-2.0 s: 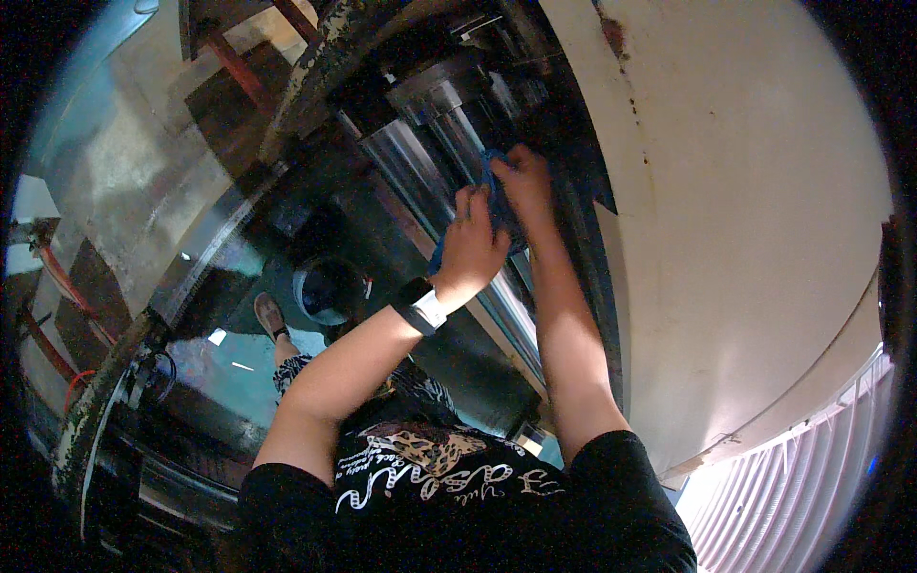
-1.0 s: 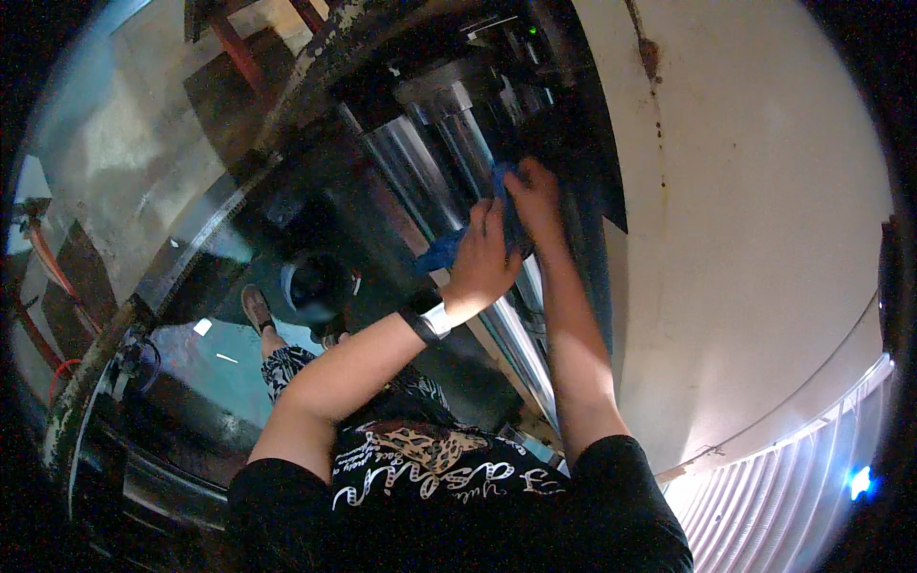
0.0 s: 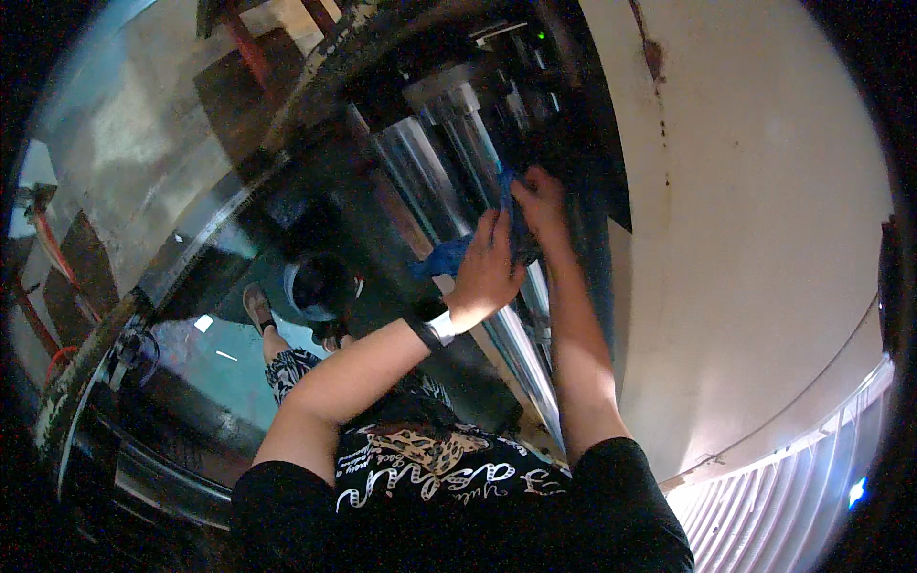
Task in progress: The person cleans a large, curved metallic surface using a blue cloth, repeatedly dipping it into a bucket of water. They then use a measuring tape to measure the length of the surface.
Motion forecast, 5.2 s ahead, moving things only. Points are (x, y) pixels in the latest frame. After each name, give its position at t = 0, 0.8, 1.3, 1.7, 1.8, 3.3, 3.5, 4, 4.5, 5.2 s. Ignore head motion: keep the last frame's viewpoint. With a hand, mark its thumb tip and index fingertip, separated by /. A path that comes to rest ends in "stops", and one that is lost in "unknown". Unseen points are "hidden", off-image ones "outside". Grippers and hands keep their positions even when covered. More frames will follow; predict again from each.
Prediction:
blue cloth: (477, 238) (489, 220) (473, 241) (475, 235) (482, 222) (510, 239) (499, 225) (520, 235) (515, 218) (496, 214)
left hand: (516, 262)/(500, 211) (514, 253)/(497, 202) (510, 263)/(497, 214) (509, 256)/(496, 205) (514, 248)/(498, 198) (530, 269)/(528, 221) (528, 259)/(527, 209) (522, 259)/(526, 221) (529, 220)/(532, 200) (531, 234)/(534, 193)
right hand: (510, 183)/(521, 183) (508, 171)/(523, 163) (507, 182)/(519, 181) (506, 181)/(515, 177) (505, 174)/(518, 164) (532, 186)/(535, 182) (524, 179)/(526, 174) (526, 189)/(534, 186) (537, 210)/(544, 194) (529, 177)/(529, 172)

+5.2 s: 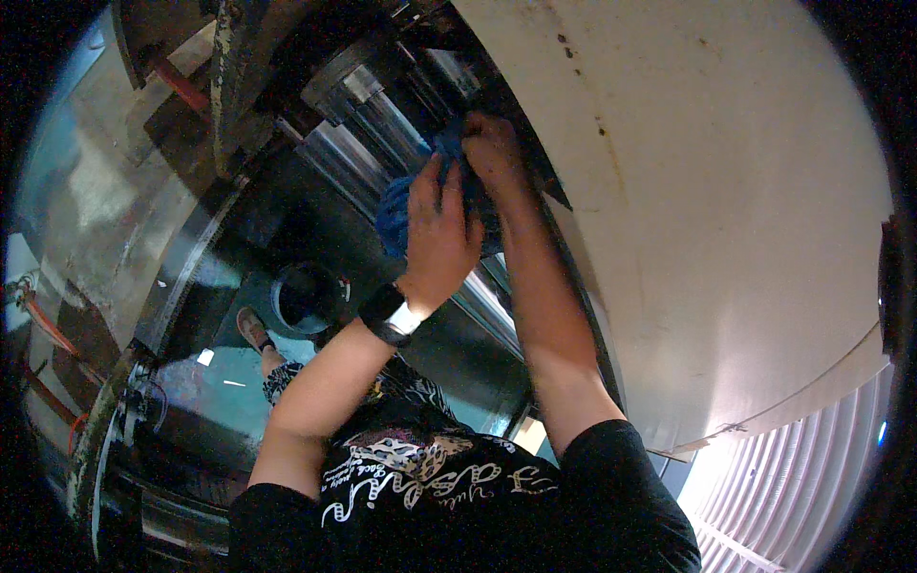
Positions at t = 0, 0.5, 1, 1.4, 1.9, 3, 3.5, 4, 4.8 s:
blue cloth: (430, 198) (433, 209) (431, 202) (434, 198) (437, 204) (447, 210) (438, 205) (432, 205) (371, 187)
left hand: (470, 213)/(459, 167) (492, 230)/(474, 182) (484, 231)/(463, 182) (491, 233)/(469, 181) (495, 242)/(472, 190) (494, 259)/(477, 206) (485, 254)/(466, 200) (454, 271)/(445, 219) (361, 296)/(339, 255)
right hand: (466, 146)/(466, 140) (478, 164)/(475, 156) (472, 154)/(469, 148) (474, 147)/(473, 140) (478, 157)/(477, 150) (483, 161)/(485, 157) (464, 148)/(464, 141) (469, 217)/(500, 179) (414, 161)/(453, 128)

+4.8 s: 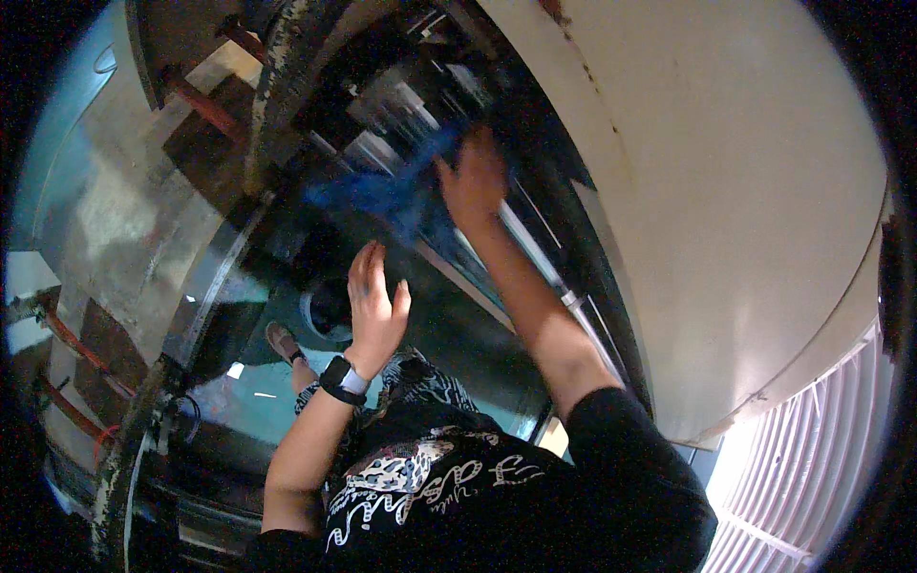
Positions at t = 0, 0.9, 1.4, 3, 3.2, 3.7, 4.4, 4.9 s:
blue cloth: (401, 191) (465, 294) (492, 289) (477, 244) (432, 180) (480, 221) (463, 222) (307, 151)
left hand: (399, 286)/(379, 249) (488, 283)/(478, 276) (553, 290)/(525, 272) (534, 303)/(534, 281) (480, 214)/(466, 188) (523, 267)/(521, 248) (499, 274)/(498, 257) (362, 166)/(352, 155)
right hand: (438, 166)/(471, 135) (574, 256)/(577, 238) (562, 220)/(557, 213) (560, 282)/(573, 261) (563, 297)/(581, 278) (573, 274)/(580, 257) (577, 261)/(577, 247) (590, 267)/(586, 250)

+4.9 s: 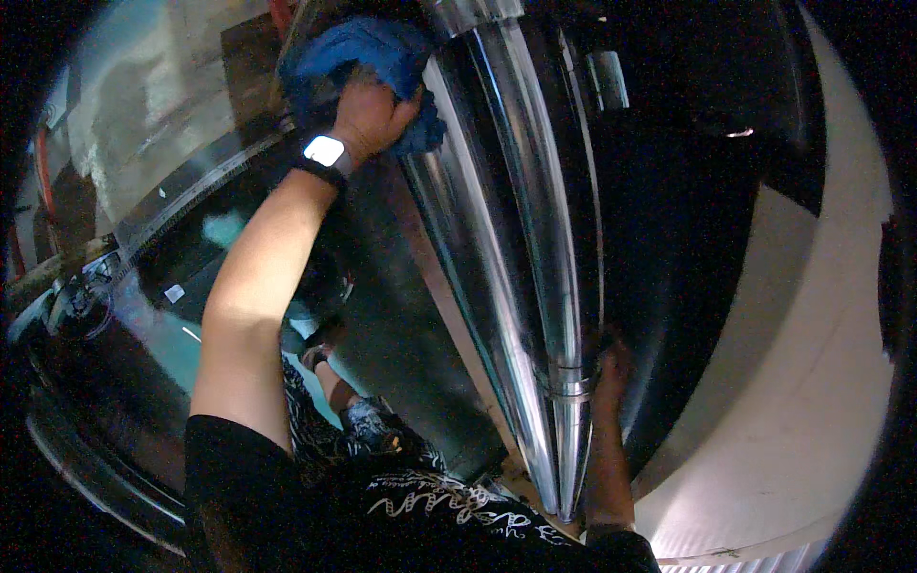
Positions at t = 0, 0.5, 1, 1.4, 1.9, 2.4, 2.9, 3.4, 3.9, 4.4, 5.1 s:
blue cloth: (361, 69) (438, 184) (465, 249) (458, 296) (306, 315) (287, 297) (287, 297) (287, 297) (287, 297) hidden hidden
steel roller with collars: (553, 258) (553, 258) (553, 258) (553, 258) (553, 258) (553, 258) (525, 311) (516, 314) (516, 321) (524, 335) (534, 329)
left hand: (413, 113)/(408, 97) (472, 223)/(461, 205) (501, 322)/(507, 293) (467, 349)/(476, 333) (351, 314)/(342, 305) (385, 329)/(380, 322) (544, 378)/(555, 383) (524, 359)/(543, 368) (517, 361)/(528, 371) (493, 353)/(500, 373) (389, 321)/(386, 336)
right hand: (609, 350)/(610, 330) (609, 350)/(609, 329) (599, 343)/(602, 326) (606, 339)/(606, 321) (621, 346)/(618, 330) (603, 348)/(603, 331) (589, 334)/(598, 321) (582, 348)/(594, 336) (564, 357)/(573, 350) (562, 392)/(572, 385) (533, 382)/(566, 381)

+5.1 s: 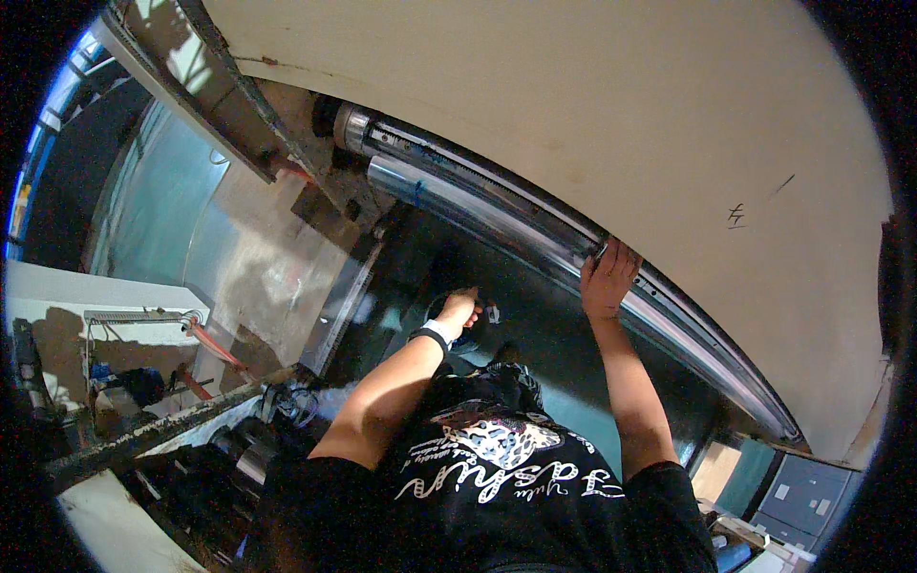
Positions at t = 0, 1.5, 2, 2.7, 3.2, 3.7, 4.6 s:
blue cloth: hidden (440, 333) (452, 330) (445, 330) (466, 329) (457, 331) (470, 331)
steel roller with collars: (552, 219) (572, 213) stops
left hand: (474, 287)/(481, 298) (444, 346)/(456, 349) (453, 338)/(452, 333) (447, 325)/(455, 323) (462, 327)/(462, 323) (459, 325)/(463, 323) (505, 351)/(507, 341)
right hand: (591, 259)/(613, 238) (452, 338)/(456, 335) (475, 319)/(476, 309) (454, 338)/(458, 333) (474, 322)/(476, 326) (464, 337)/(463, 331) (470, 331)/(478, 336)

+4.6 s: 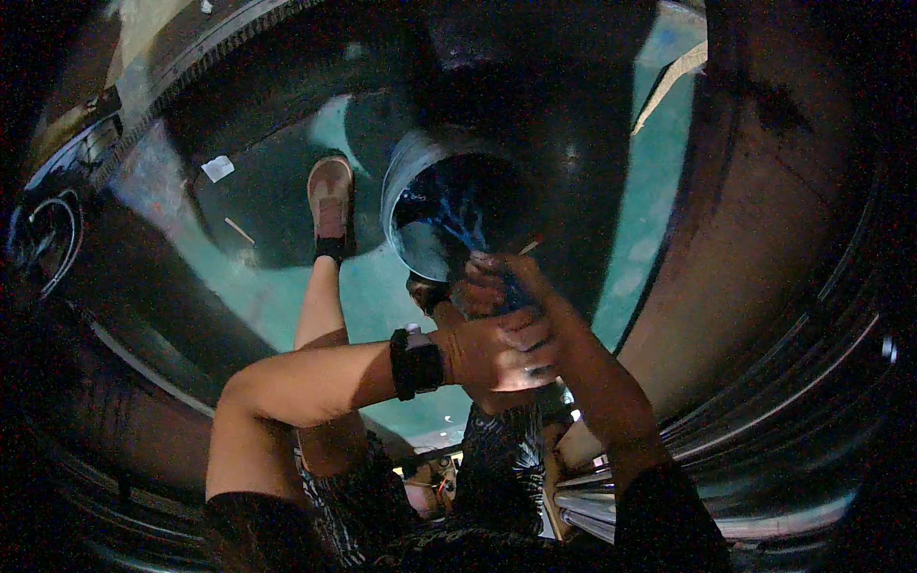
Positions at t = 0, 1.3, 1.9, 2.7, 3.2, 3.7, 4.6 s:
blue cloth: (507, 295) hidden (622, 353) hidden hidden hidden hidden
left hand: (524, 375)/(551, 368) (534, 281)/(542, 271) (572, 436)/(596, 417) unknown
right hand: (483, 255)/(492, 283) (472, 284)/(473, 277) (655, 308)/(647, 271) outside/(680, 554) outside outside/(683, 558) outside

